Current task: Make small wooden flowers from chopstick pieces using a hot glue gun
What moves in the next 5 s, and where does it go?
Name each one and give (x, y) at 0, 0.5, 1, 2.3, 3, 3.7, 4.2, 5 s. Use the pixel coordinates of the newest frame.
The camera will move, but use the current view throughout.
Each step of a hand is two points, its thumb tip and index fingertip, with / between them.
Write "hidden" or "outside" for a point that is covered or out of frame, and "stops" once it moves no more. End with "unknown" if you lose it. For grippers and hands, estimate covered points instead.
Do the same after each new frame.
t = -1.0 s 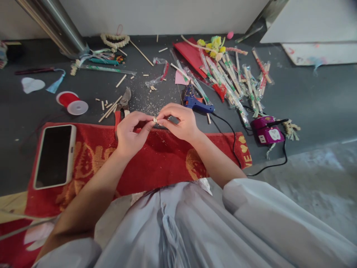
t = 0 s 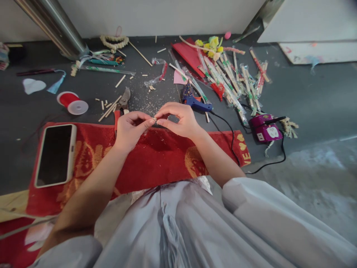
short wooden chopstick piece: (155, 118) (156, 118) (157, 118) (158, 119) (166, 103) (162, 109) (157, 119) (155, 117)
left hand: (156, 120)/(150, 121) (158, 119)/(153, 121) (150, 112)/(151, 114) (133, 111)/(136, 110) (132, 116)/(139, 114) (143, 118)/(148, 107) (157, 121)/(156, 120) (157, 118)/(153, 119)
right hand: (155, 122)/(155, 121) (154, 122)/(157, 121) (156, 120)/(158, 120) (157, 122)/(158, 120) (163, 106)/(164, 105) (160, 110)/(162, 110) (158, 118)/(159, 120) (155, 120)/(155, 121)

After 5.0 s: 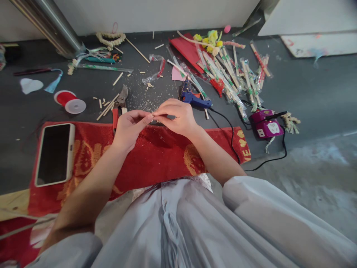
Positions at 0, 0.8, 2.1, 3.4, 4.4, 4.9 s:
short wooden chopstick piece: (153, 114) (151, 117) (139, 107) stops
small wooden flower: (150, 120) (150, 120) (150, 120) (150, 120) (155, 107) (162, 102)
left hand: (155, 115)/(151, 117) (152, 117)/(150, 118) (139, 104)/(138, 109) (139, 105)/(139, 108) stops
right hand: (152, 117)/(152, 118) (158, 112)/(159, 116) (159, 123)/(159, 120) (159, 120)/(157, 121) (154, 105)/(154, 109) (166, 98)/(163, 106)

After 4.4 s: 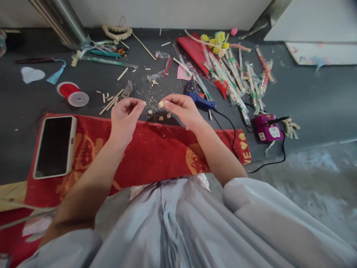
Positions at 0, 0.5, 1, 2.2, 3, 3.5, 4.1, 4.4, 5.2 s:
small wooden flower: (161, 104) (170, 99) (165, 104) (161, 112) stops
small wooden flower: (168, 115) (168, 115) (168, 115) hidden (169, 116) (176, 97) (176, 97) (170, 107) (169, 112)
right hand: (160, 102)/(159, 106) (174, 95)/(169, 104) (164, 104)/(162, 106) (162, 111)/(158, 114) (169, 117)/(170, 116) (175, 96)/(173, 97) (176, 94)/(173, 95) (172, 107)/(168, 107) (177, 106)/(168, 109)

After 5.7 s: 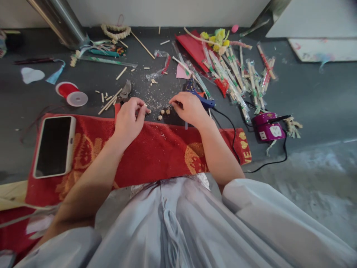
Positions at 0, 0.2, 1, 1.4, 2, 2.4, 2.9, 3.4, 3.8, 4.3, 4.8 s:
short wooden chopstick piece: (145, 106) (146, 107) hidden hidden (156, 111) (154, 112) (153, 112) (157, 113) (160, 116) (159, 114) (151, 107)
small wooden flower: (162, 112) (162, 112) (162, 112) (162, 112) (162, 112) (162, 112) (163, 112) (164, 103) (165, 101) (165, 101) (165, 109)
left hand: (146, 107)/(145, 107) (146, 108)/(146, 108) (148, 109)/(145, 107) (149, 109)/(147, 108) (155, 111)/(155, 113) (154, 114)/(154, 114) (152, 113)/(152, 113) (155, 116)/(159, 113) (158, 118)/(162, 115) (157, 117)/(163, 112) (150, 111)/(154, 105)
right hand: (174, 103)/(169, 106) (173, 104)/(168, 107) (172, 103)/(171, 108) (177, 97)/(177, 100) (167, 107)/(163, 108) (166, 112)/(163, 110) (165, 112)/(162, 114) (162, 102)/(160, 101) (165, 97)/(159, 101) (161, 103)/(156, 105) (167, 112)/(163, 112)

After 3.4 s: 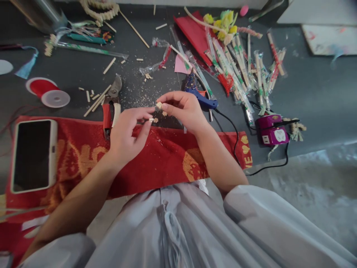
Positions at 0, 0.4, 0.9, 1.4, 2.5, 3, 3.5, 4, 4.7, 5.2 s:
short wooden chopstick piece: (151, 120) (154, 123) (154, 121) (144, 113) (140, 110) (138, 109) (152, 118) (156, 120) (154, 118) (153, 120)
small wooden flower: (159, 106) (160, 105) (160, 105) (161, 111) (161, 118) (161, 118) (161, 118) hidden hidden hidden
left hand: (149, 122)/(154, 120) (152, 125)/(157, 121) (151, 124)/(158, 118) (143, 117)/(147, 110) (139, 115)/(143, 108) (139, 111)/(139, 109) (152, 115)/(152, 118) (157, 122)/(150, 123) (148, 121)/(150, 122) (150, 121)/(150, 124)
right hand: (157, 106)/(155, 104) (160, 102)/(153, 103) (155, 109)/(150, 108) (163, 114)/(159, 114) (173, 107)/(166, 111) (170, 108)/(165, 112) (154, 120)/(156, 119) (154, 121)/(151, 119) stops

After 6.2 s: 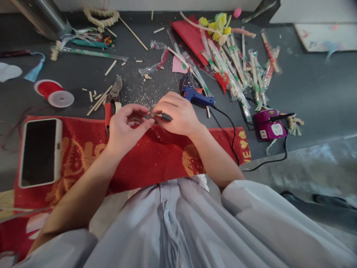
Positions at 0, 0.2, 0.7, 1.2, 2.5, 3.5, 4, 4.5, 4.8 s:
left hand: (153, 119)/(147, 112) (154, 119)/(146, 114) (152, 114)/(143, 110) (153, 115)/(145, 110) (151, 119)/(138, 111) (151, 117)/(139, 111) (149, 115)/(140, 110) (149, 113)/(148, 118) (150, 114)/(148, 117)
right hand: (154, 114)/(152, 115) (154, 114)/(152, 117) (150, 116)/(152, 115) stops

